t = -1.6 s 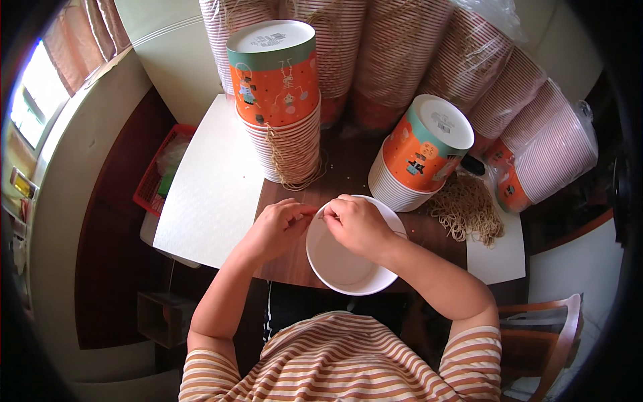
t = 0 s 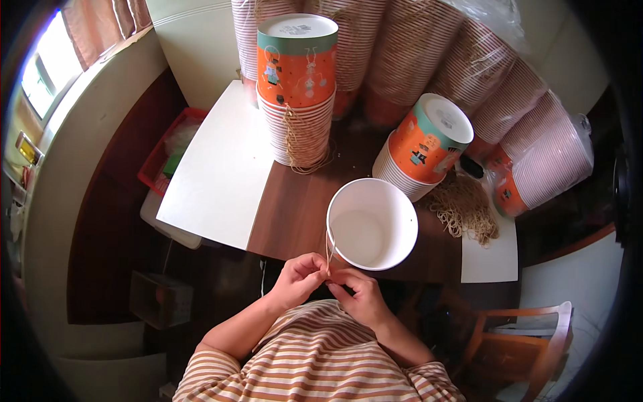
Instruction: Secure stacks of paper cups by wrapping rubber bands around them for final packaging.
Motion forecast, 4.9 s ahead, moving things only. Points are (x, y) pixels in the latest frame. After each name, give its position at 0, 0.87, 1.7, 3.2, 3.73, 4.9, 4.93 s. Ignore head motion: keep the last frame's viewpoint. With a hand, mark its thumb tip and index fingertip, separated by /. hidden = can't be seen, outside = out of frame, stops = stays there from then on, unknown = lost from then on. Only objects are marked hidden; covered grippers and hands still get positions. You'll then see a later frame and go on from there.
orange paper cup with white interior: (368, 227) (365, 221) (337, 201) stops
left hand: (323, 273)/(325, 276) (322, 265)/(327, 252) (320, 258)/(323, 263) (317, 268)/(323, 260) (311, 264)/(309, 262) (310, 262)/(314, 259) (309, 263)/(315, 260)
right hand: (333, 284)/(332, 278) (329, 279)/(331, 276) (327, 255)/(319, 254) (330, 261)/(322, 260) (326, 257)/(318, 256) (329, 253)/(328, 251) (330, 252)/(328, 250)

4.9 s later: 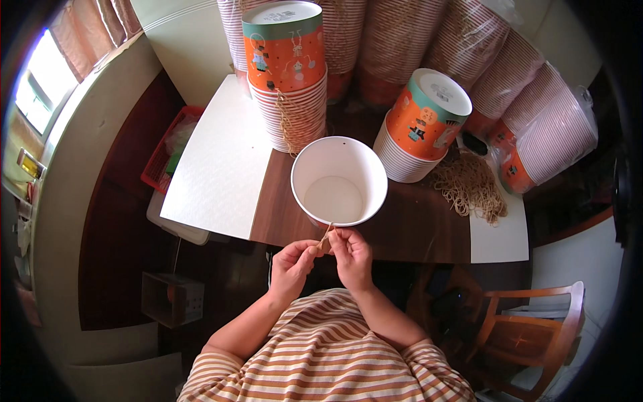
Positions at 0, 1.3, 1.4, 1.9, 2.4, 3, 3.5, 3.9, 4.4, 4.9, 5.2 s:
orange paper cup with white interior: (339, 184) (340, 180) (340, 178) (366, 170) stops
tan string: (325, 238) (328, 254) (328, 253) (354, 245) (374, 232) (372, 237) (365, 233) (366, 231) (367, 229) (373, 227) (380, 222)
left hand: (312, 248)/(317, 245) (325, 271)/(330, 271) (326, 270)/(331, 271) (309, 288)/(315, 288) (323, 251)/(337, 268) (324, 270)/(330, 282) (327, 262)/(335, 274) (331, 269)/(335, 276) (336, 273)/(335, 274) (337, 268)/(334, 264) (337, 261)/(338, 253)
right hand: (332, 236)/(330, 234) (331, 223)/(326, 224) (332, 222)/(326, 223) (398, 209)/(404, 202) (334, 264)/(332, 256) (354, 272)/(355, 246) (337, 268)/(336, 262) (342, 266)/(340, 259) (344, 272)/(345, 267) (347, 268)/(348, 263) (350, 255)/(353, 250)

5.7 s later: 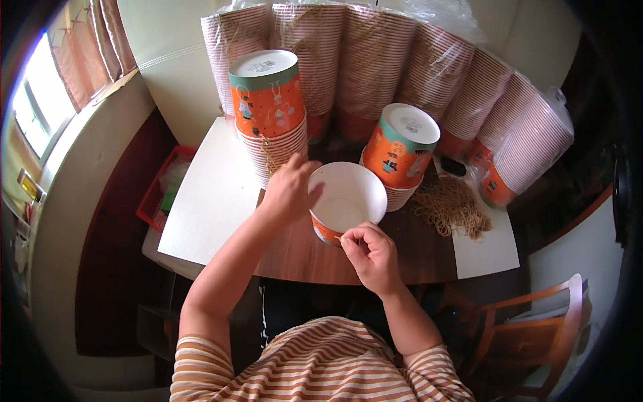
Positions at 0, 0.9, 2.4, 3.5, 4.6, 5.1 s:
orange paper cup with white interior: (347, 201) (344, 227) (344, 225) (356, 230) (354, 235) (322, 231)
tan string: (341, 238) (313, 234) hidden (349, 254) (347, 248) (319, 237)
left hand: (318, 190)/(318, 172) (299, 249)/(300, 239) (299, 247)/(298, 242) (335, 270)/(339, 262) (318, 281)/(316, 278) (316, 282)/(313, 279)
right hand: (343, 240)/(346, 240) (320, 234)/(321, 234) (311, 238)/(308, 237) (335, 264)/(327, 258) (341, 287)/(342, 283) (331, 280)/(328, 275)

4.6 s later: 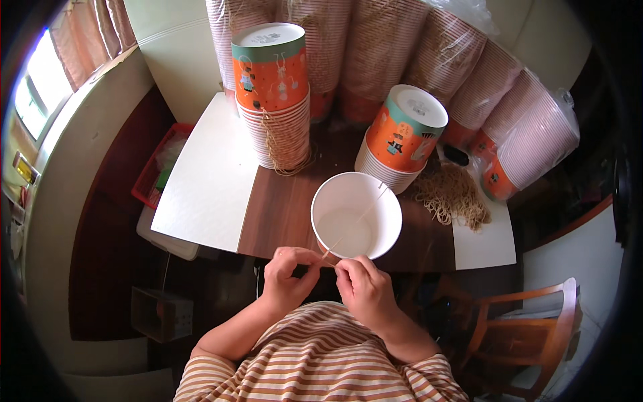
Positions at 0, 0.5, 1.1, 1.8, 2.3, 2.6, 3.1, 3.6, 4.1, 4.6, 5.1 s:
orange paper cup with white interior: (356, 217) (323, 211) (311, 210) stops
tan string: (349, 230) (320, 217) (307, 215) (312, 218) (309, 218) (309, 217) (307, 216) stops
left hand: (316, 263)/(315, 260) (314, 264)/(312, 261) (309, 267)/(306, 263) (309, 273)/(307, 269) (303, 266)/(304, 264) (303, 265)/(303, 263) (302, 262)/(303, 262) (312, 270)/(311, 256) (305, 263)/(306, 262) stops
right hand: (340, 271)/(342, 267) (330, 263)/(327, 258) (323, 257)/(316, 256) (319, 260)/(311, 257) (321, 258)/(316, 257) (320, 257)/(315, 256) (316, 259)/(315, 259) (318, 261)/(317, 260) (320, 259)/(321, 258) stops

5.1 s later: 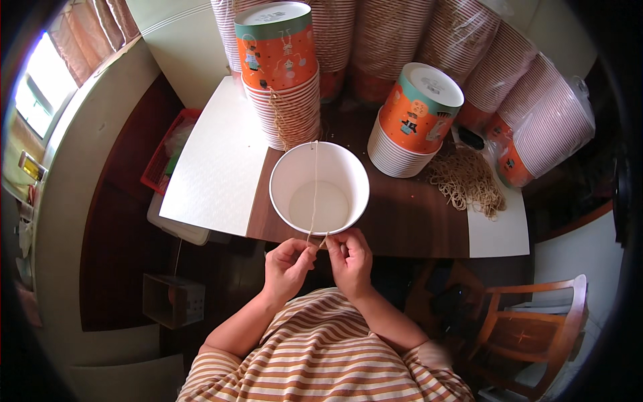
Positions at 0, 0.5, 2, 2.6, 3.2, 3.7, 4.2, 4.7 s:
tan string: (314, 198) (307, 199) (300, 201) (294, 200) (298, 203) (307, 202) (304, 198) (303, 196)
left hand: (313, 248)/(315, 250) (314, 250)/(314, 256) (300, 251)/(302, 257) (314, 253)/(315, 244) (319, 261)/(320, 252) (320, 264)/(325, 257) (321, 264)/(325, 255) (291, 212)/(264, 186)
right hand: (330, 238)/(334, 237) (319, 249)/(319, 246) (334, 236)/(329, 237) (329, 240)/(323, 238) (323, 245)/(321, 244) (330, 236)/(326, 239) (328, 233)/(324, 233) (362, 222)/(355, 223)

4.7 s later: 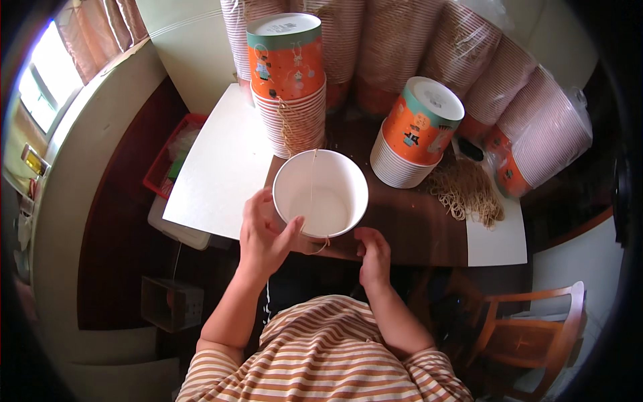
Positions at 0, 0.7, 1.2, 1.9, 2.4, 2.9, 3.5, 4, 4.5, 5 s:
orange paper cup with white interior: (320, 195) (333, 201) (360, 191) (358, 201) (352, 199) (355, 210) (350, 212) (328, 191) stops
tan string: (308, 204) (313, 207) (359, 243) (338, 244) (324, 245) (324, 212) hidden hidden hidden hidden
left hand: (296, 220)/(271, 193) (296, 214)/(286, 185) (344, 265)/(347, 255) (330, 192)/(331, 199) (320, 194)/(332, 188) (313, 212)/(324, 200) (317, 223)/(322, 210) (325, 229)/(332, 219) (324, 234)/(333, 222) (329, 238)/(337, 221)
right hand: (364, 231)/(356, 232) (385, 229)/(380, 227) (388, 236)/(396, 236) (365, 250)/(379, 246) (381, 238)/(387, 236) (386, 233)/(375, 224) (382, 235)/(370, 225) (351, 245)/(363, 232) (338, 236)/(344, 234) (332, 243)/(335, 240)

